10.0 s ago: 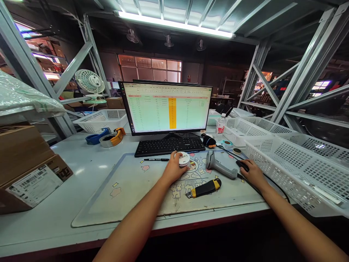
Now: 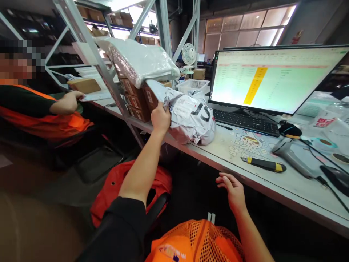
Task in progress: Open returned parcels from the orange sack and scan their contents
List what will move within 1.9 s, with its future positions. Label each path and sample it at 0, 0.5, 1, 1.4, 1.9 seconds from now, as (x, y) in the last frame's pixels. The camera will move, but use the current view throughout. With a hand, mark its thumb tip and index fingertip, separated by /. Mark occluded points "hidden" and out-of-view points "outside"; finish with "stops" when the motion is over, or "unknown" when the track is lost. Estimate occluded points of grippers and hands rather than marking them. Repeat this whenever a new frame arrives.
white mailer with black lettering: (192, 119) (178, 126) (186, 131) (194, 135) (180, 74)
flat grey mailer: (158, 92) (157, 101) (163, 111) (180, 134) (180, 134)
small crumpled grey mailer: hidden hidden (202, 93) (176, 102) (177, 122)
left hand: (167, 107)/(166, 108) (153, 122)/(153, 125) (163, 129)/(164, 130) (173, 133)/(175, 130) (154, 82)/(154, 83)
right hand: (224, 176)/(220, 175) (204, 133)/(211, 121) (210, 107)/(210, 104) (187, 111)/(187, 109) (189, 128)/(186, 121)

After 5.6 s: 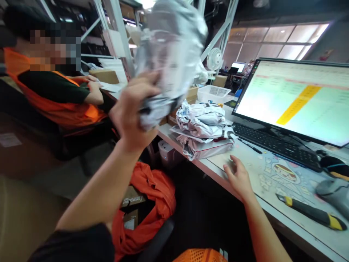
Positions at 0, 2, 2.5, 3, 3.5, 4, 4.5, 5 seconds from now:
grey barcode scanner: (334, 192) (334, 192) (334, 192) (334, 192) (334, 192) (336, 191) (341, 193) (346, 196)
taped cardboard box with label: (131, 220) (143, 214) (142, 207) (138, 185) (219, 205) outside (315, 168) (287, 152)

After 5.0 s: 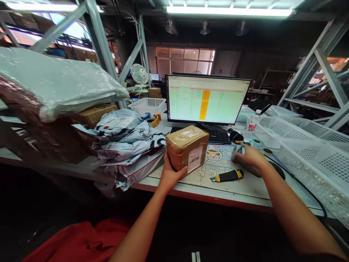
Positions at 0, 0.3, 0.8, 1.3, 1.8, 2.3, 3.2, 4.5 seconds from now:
grey barcode scanner: (241, 156) hidden hidden hidden (250, 164) stops
yellow and black utility knife: (228, 176) (228, 176) (228, 176) (228, 176) (240, 170) (236, 164) (263, 169) (214, 159)
taped cardboard box with label: (188, 149) (186, 149) (187, 149) (187, 151) (196, 168) (197, 165) (198, 154) (187, 165)
left hand: (186, 167)/(167, 149) (186, 167)/(167, 150) (186, 167)/(167, 150) (183, 165)/(165, 147) (191, 171)/(192, 147) (193, 166)/(192, 149) (193, 171)/(185, 140) (178, 182)/(169, 147)
right hand: (233, 153)/(239, 149) (215, 144)/(216, 144) (208, 142)/(212, 142) (212, 154)/(212, 151) (235, 161)/(229, 161) (225, 149)/(217, 149) (253, 161)/(247, 142) (209, 159)/(195, 150)

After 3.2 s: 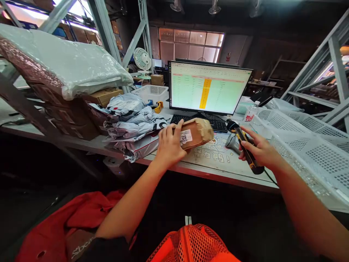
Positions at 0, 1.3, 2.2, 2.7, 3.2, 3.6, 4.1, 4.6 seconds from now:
yellow and black utility knife: (246, 148) (204, 135) (217, 152) (220, 150) (220, 150) (220, 150) (207, 123) (187, 127)
taped cardboard box with label: (194, 135) (183, 141) (188, 147) (189, 148) (189, 149) (189, 146) (192, 147) (193, 150)
left hand: (188, 148)/(183, 122) (175, 155)/(169, 125) (177, 144)/(174, 126) (187, 144)/(186, 136) (187, 144)/(183, 137) (184, 141)/(175, 124) (176, 144)/(182, 135) (175, 145)/(183, 137)
right hand: (239, 142)/(238, 127) (202, 137)/(191, 130) (216, 150)/(213, 144) (188, 132)/(188, 134) (187, 132)/(190, 133) (216, 147)/(215, 143) (208, 121)/(205, 123) (184, 126)/(187, 130)

